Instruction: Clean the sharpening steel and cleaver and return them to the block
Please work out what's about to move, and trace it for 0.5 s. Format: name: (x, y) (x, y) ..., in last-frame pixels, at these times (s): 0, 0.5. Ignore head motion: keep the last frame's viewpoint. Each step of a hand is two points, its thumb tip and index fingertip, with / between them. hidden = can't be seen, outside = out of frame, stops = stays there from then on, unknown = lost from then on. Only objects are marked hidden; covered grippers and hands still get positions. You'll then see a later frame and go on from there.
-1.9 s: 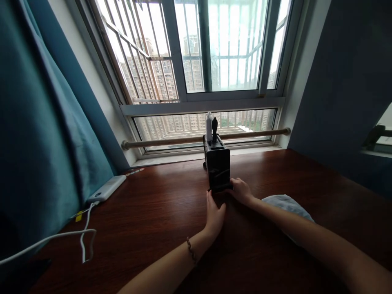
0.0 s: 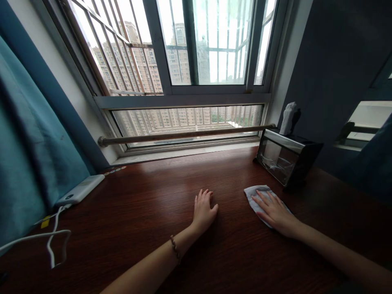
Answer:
grey and black cleaning cloth: (266, 204) (255, 177)
right hand: (258, 210)/(253, 196) (252, 183)/(251, 172)

